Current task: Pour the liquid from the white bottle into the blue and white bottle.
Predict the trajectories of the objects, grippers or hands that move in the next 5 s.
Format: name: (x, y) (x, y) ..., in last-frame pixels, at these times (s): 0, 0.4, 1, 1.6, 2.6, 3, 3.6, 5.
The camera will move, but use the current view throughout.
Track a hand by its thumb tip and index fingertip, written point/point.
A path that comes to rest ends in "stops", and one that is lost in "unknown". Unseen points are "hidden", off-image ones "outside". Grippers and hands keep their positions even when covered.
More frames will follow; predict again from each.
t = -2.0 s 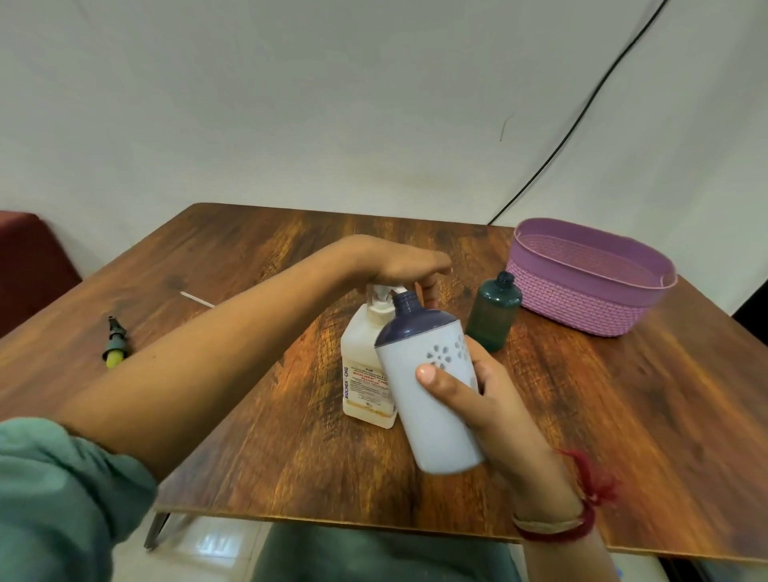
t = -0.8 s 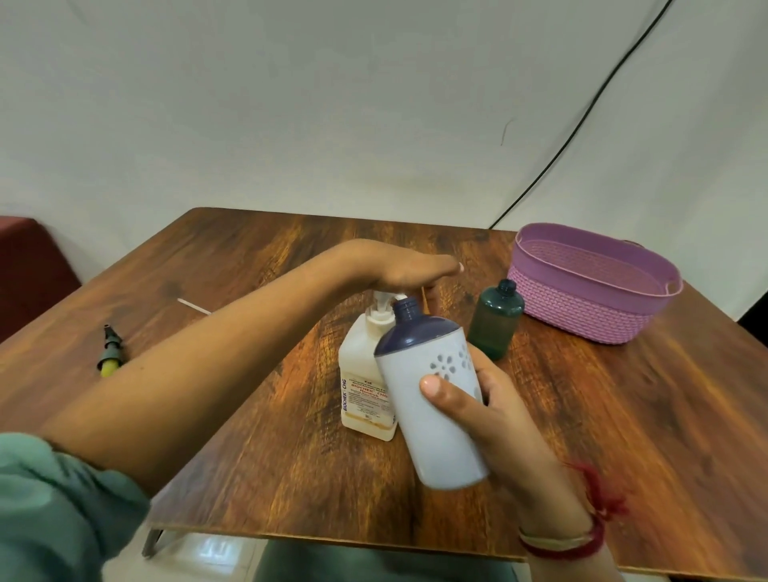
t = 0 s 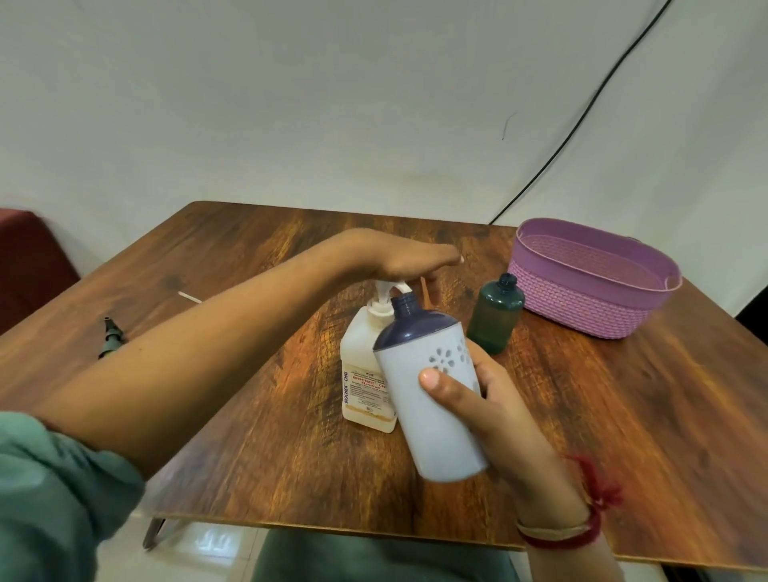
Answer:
left hand: (463, 251)/(444, 297) (463, 259)/(443, 312) (467, 248)/(446, 301) (456, 260)/(447, 296) (458, 259)/(443, 309) (455, 262)/(446, 307) (459, 247)/(448, 288) (466, 253)/(446, 294)
right hand: (424, 389)/(410, 340) (428, 384)/(410, 338) (431, 381)/(413, 336) (434, 383)/(416, 340) (430, 393)/(414, 347) (426, 390)/(411, 346) (435, 382)/(413, 339) (442, 385)/(419, 342)

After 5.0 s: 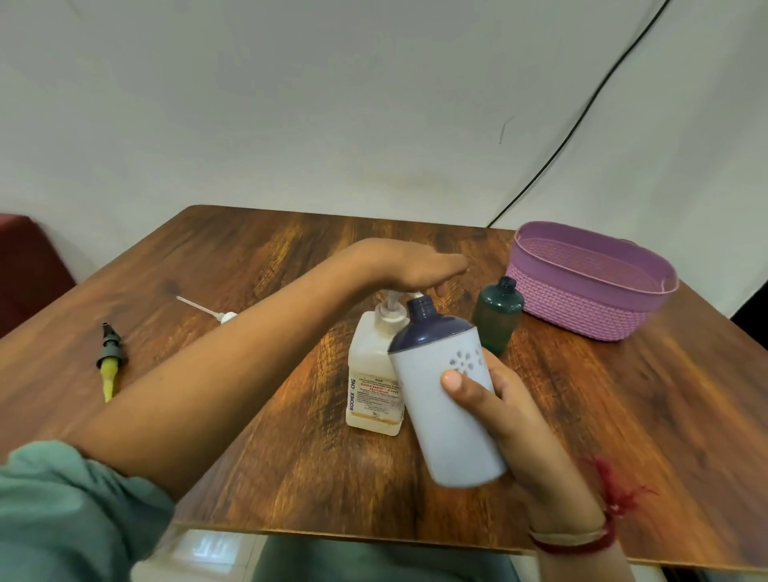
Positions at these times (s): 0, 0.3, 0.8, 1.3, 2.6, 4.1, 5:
left hand: (466, 257)/(447, 297) (461, 266)/(442, 310) (456, 265)/(438, 304) (467, 272)/(445, 301) (450, 264)/(444, 305) (447, 266)/(432, 300) (457, 261)/(440, 305)

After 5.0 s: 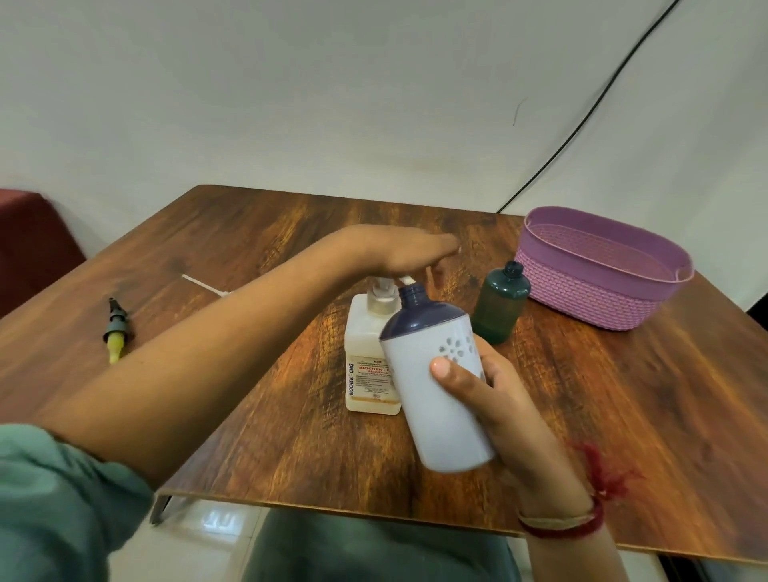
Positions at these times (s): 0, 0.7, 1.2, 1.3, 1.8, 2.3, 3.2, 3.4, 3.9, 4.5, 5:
left hand: (462, 242)/(443, 288) (466, 233)/(452, 282) (461, 240)/(443, 278) (462, 250)/(447, 285) (460, 252)/(449, 279) (459, 258)/(446, 297) (460, 245)/(445, 290) (456, 248)/(444, 295) (462, 259)/(439, 307) (466, 236)/(446, 286) (467, 249)/(450, 292)

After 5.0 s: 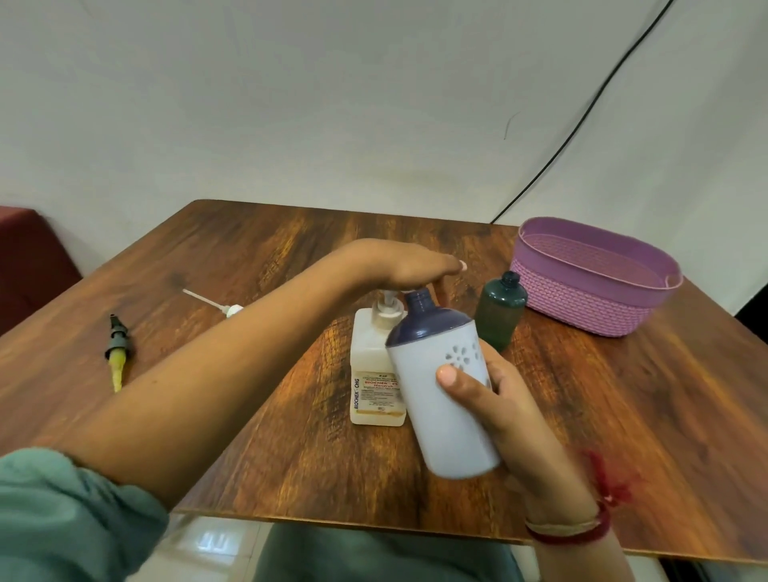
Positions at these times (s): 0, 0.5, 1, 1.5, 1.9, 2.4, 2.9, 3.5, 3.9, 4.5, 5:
left hand: (467, 261)/(451, 303) (462, 274)/(442, 314) (467, 262)/(443, 306) (463, 263)/(443, 301) (457, 268)/(447, 300) (452, 278)/(443, 314) (460, 264)/(442, 308) (450, 277)/(436, 314) (455, 278)/(438, 317) (465, 256)/(448, 284) (463, 276)/(444, 307)

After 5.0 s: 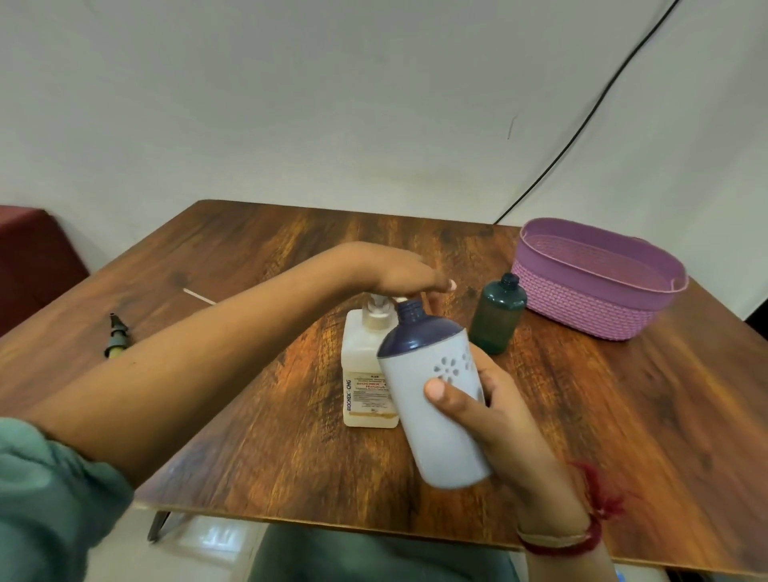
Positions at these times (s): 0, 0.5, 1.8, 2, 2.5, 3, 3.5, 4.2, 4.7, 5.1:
left hand: (457, 278)/(439, 309) (452, 270)/(438, 310) (458, 277)/(434, 314) (457, 267)/(437, 309) (449, 279)/(432, 311) (455, 270)/(430, 296) (458, 263)/(436, 293) (461, 259)/(439, 287) (455, 267)/(439, 299) (452, 264)/(439, 297)

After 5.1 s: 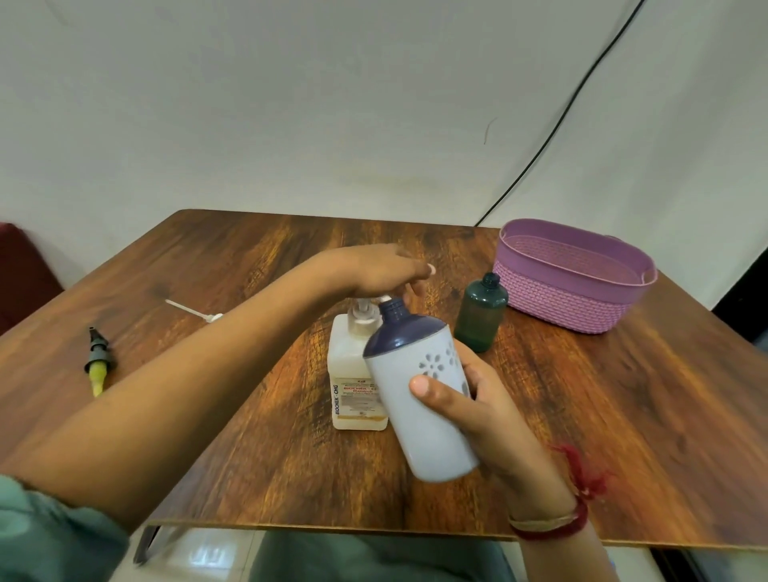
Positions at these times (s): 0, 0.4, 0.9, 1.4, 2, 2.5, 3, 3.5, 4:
blue and white bottle: (421, 391) (418, 395) (425, 394) (421, 393) (424, 399) (418, 407) (420, 408) (422, 406) (422, 397)
left hand: (436, 265)/(425, 297) (433, 268)/(423, 298) (436, 273)/(423, 300) (414, 287)/(416, 312) (430, 281)/(425, 309) (421, 293)/(419, 318) (423, 294)/(409, 326) (436, 270)/(420, 316) (442, 267)/(421, 315)
right hand: (413, 391)/(397, 344) (410, 395)/(395, 347) (421, 397)/(406, 348) (416, 398)/(403, 345) (416, 401)/(402, 350) (409, 411)/(397, 355) (413, 410)/(401, 357) (413, 411)/(400, 354) (418, 401)/(404, 348)

